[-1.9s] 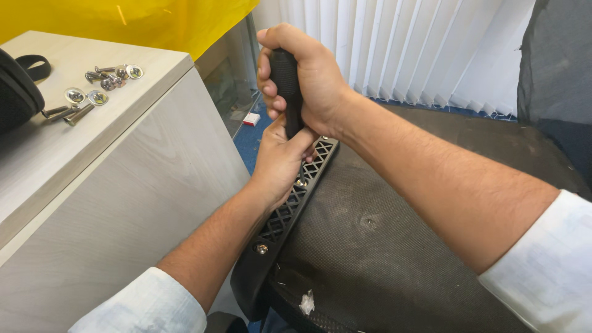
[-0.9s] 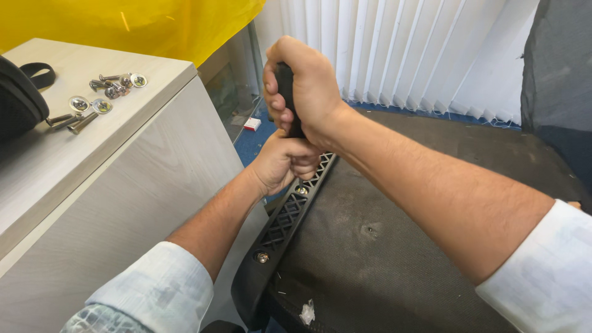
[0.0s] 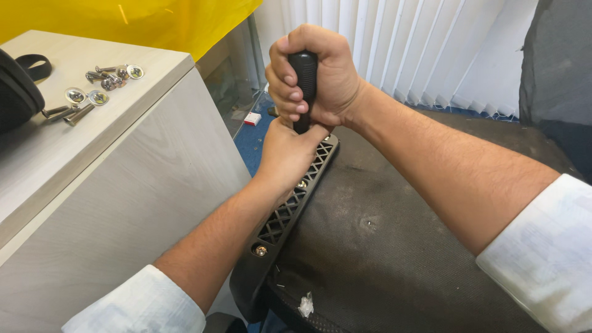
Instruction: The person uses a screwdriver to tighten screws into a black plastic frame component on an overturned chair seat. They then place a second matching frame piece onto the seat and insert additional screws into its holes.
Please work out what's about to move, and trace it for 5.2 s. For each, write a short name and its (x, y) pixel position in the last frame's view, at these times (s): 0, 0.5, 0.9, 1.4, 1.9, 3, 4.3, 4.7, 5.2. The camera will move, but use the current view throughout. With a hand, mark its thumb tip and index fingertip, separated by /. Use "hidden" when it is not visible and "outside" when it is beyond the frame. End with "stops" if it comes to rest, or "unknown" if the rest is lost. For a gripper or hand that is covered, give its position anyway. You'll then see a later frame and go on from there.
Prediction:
black-handled screwdriver: (302, 116) (295, 116) (297, 111) (304, 128) (289, 130) (287, 129) (296, 141) (301, 132) (293, 136)
left hand: (330, 123)/(320, 135) (321, 129)/(311, 133) (315, 143)/(299, 143) (291, 178)/(295, 176) (290, 183)/(303, 197) (286, 175)/(298, 196) stops
right hand: (287, 42)/(298, 79) (278, 37)/(280, 77) (274, 41)/(276, 80) (307, 35)/(298, 75) (289, 126)/(275, 95) (303, 124)/(275, 102) (301, 137)/(311, 114) (328, 131)/(304, 101) (297, 128)/(296, 115)

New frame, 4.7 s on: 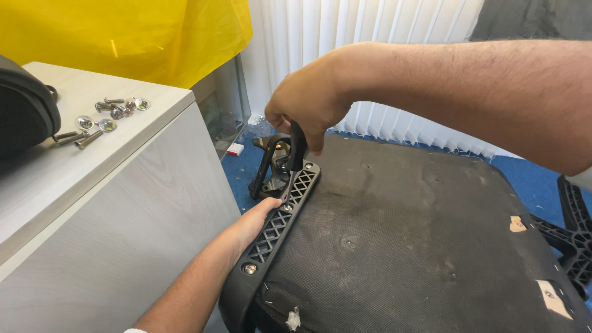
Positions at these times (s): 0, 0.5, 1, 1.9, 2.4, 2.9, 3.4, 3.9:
right hand: (321, 156)/(299, 131) (293, 153)/(292, 142) (320, 147)/(295, 129) (324, 143)/(303, 123) (307, 147)/(296, 137) (330, 153)/(313, 134) (309, 154)/(309, 138) (330, 149)/(307, 130)

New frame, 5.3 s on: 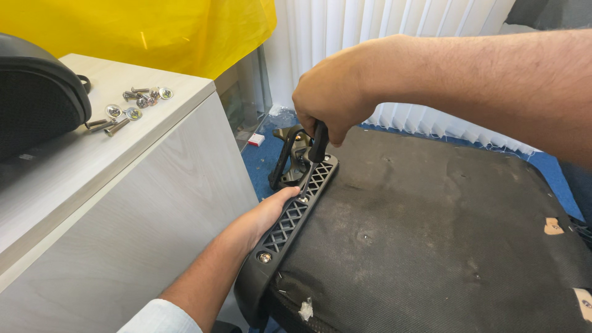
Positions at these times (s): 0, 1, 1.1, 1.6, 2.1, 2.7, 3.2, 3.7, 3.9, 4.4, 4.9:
right hand: (343, 144)/(325, 138) (342, 141)/(322, 135) (340, 141)/(311, 127) (327, 149)/(320, 144) (350, 142)/(327, 123) (350, 152)/(336, 125) (327, 147)/(321, 139) (343, 145)/(327, 131) (331, 147)/(342, 127) (335, 161)/(348, 146) (344, 151)/(332, 142)

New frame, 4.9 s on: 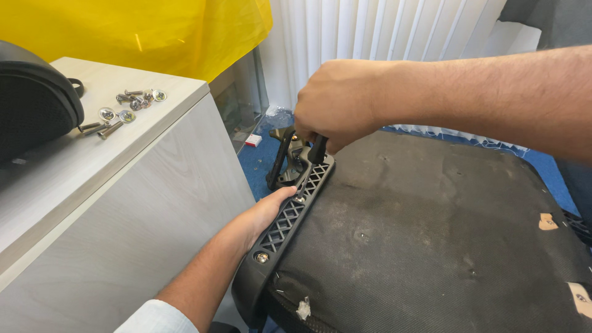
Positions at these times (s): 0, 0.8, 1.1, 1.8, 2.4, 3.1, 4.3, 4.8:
black-handled screwdriver: (317, 152) (318, 147) (309, 147) (306, 156) (315, 131) (301, 128) (302, 138) (304, 131)
left hand: (295, 189)/(304, 210) (295, 189)/(304, 210) (294, 188)/(304, 210) (291, 192)/(302, 209) (346, 125)/(332, 125) (321, 139)/(310, 139) (324, 160)/(316, 152) (330, 150)/(308, 154)
right hand: (338, 150)/(325, 142) (338, 136)/(322, 132) (325, 142)/(318, 130) (323, 163)/(329, 138) (301, 136)/(297, 122) (277, 62)/(291, 94) (298, 66)/(294, 98) (296, 67)/(279, 98)

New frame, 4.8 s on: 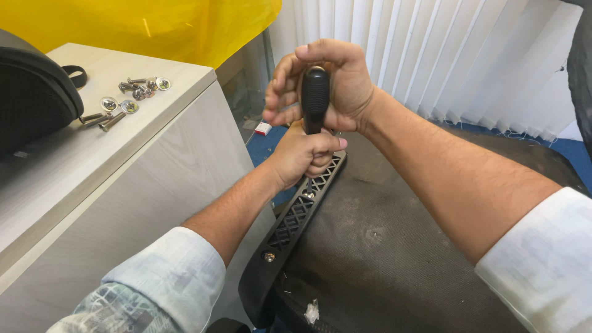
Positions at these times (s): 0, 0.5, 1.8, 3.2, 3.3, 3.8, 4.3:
black-handled screwdriver: (314, 122) (318, 127) (318, 122) (310, 127) (310, 125) (324, 124) (314, 135)
left hand: (341, 142)/(317, 146) (342, 141)/(336, 137) (337, 146)/(328, 143) (336, 132)/(329, 137) (331, 129)/(328, 139) (338, 146)/(327, 138) (342, 164)/(337, 142)
right hand: (305, 52)/(287, 87) (323, 49)/(316, 76) (302, 49)/(313, 85) (300, 45)/(301, 80) (292, 51)/(298, 84) (316, 50)/(324, 86) (289, 72)/(302, 89)

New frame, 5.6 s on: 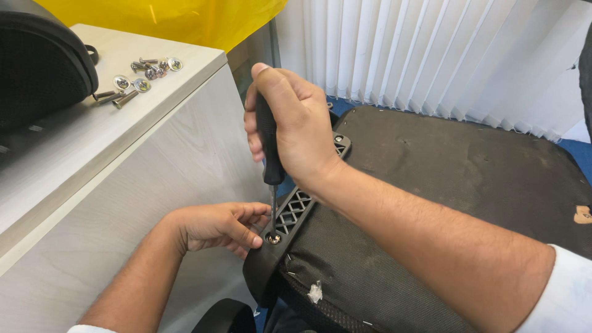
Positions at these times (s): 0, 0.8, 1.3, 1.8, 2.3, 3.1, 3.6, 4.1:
black-handled screwdriver: (273, 164) (267, 160) (257, 175) (267, 165) (266, 172) (373, 98) (368, 77) (359, 79)
left hand: (263, 245)/(280, 207) (303, 170)/(285, 176) (287, 207)/(281, 190) (300, 190)/(273, 197) (290, 199)/(283, 191) (313, 137)/(312, 153) (328, 130)/(338, 151) (323, 132)/(322, 145)
right hand: (262, 66)/(254, 103) (240, 81)/(222, 109) (242, 96)/(243, 135) (213, 92)/(241, 134) (251, 71)/(250, 117) (393, 8)/(383, 37) outside/(378, 32) (372, 5)/(360, 37)

